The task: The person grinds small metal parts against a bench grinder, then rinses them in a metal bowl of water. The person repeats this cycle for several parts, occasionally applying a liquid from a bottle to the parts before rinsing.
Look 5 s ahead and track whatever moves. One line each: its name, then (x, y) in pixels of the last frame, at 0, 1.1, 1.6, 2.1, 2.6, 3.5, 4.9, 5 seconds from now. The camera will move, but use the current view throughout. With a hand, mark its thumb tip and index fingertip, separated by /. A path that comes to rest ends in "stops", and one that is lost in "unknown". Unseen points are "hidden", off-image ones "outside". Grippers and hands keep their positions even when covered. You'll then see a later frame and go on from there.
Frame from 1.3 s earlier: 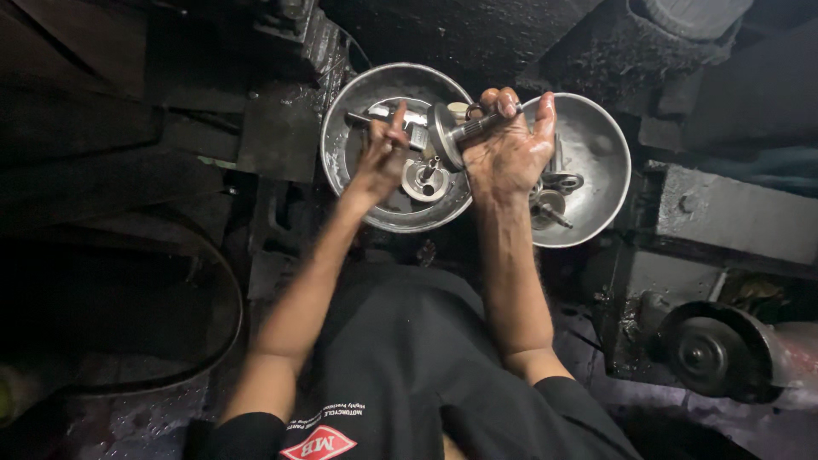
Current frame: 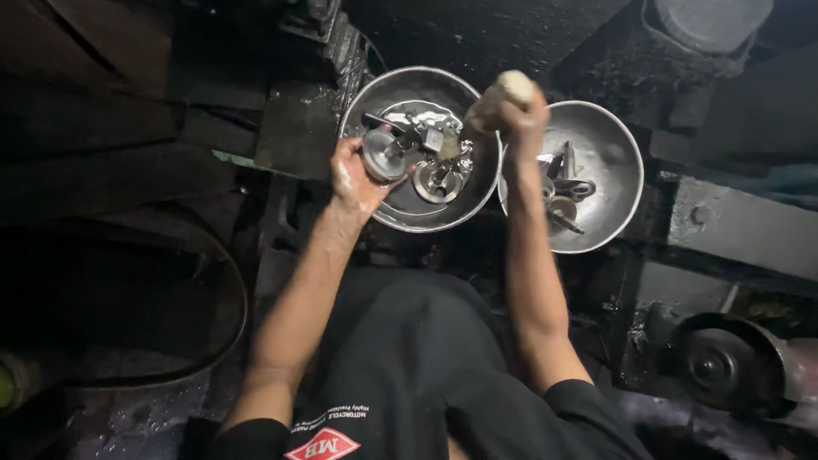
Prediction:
shiny metal shaft with round flange: (387, 152) (415, 172) (408, 171) (402, 176) (371, 157) (482, 169) (440, 178) (428, 186)
dirty plastic squeeze bottle: (500, 103) (523, 143) (493, 150) (445, 174) (418, 104) stops
metal shaft with round disc: (561, 212) (561, 212) (561, 212) (561, 212) (561, 212) (549, 185) (472, 185) (454, 181)
left hand: (358, 138)/(388, 129) (394, 139)/(432, 148) (389, 132)/(424, 150) (400, 139)/(422, 149) (383, 138)/(386, 132) (493, 153)/(488, 142) (437, 172)/(440, 154) (410, 165)/(432, 156)
right hand: (500, 107)/(507, 80) (527, 163)/(531, 114) (485, 157)/(491, 142) (437, 163)/(446, 146) (522, 165)/(543, 136) (522, 205)/(533, 200) (455, 207)/(464, 201) (447, 211)/(453, 196)

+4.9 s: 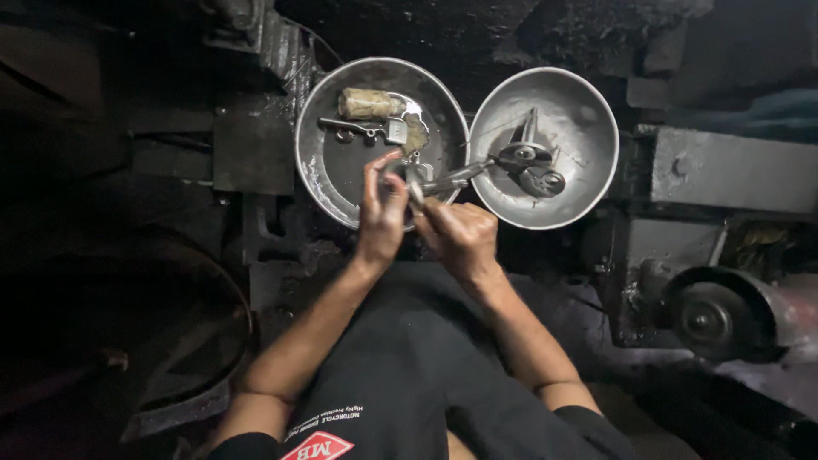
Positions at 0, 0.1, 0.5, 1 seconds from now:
shiny metal shaft with round flange: (397, 183) (388, 190) (339, 200) (387, 252)
metal shaft with round disc: (431, 187) (412, 185) (364, 186) (405, 252)
left hand: (392, 179)/(395, 155) (365, 173)/(389, 156) (308, 171)/(353, 160) (383, 220)/(411, 224)
right hand: (419, 210)/(426, 203) (411, 217)/(413, 201) (450, 213)/(447, 191) (430, 248)/(427, 263)

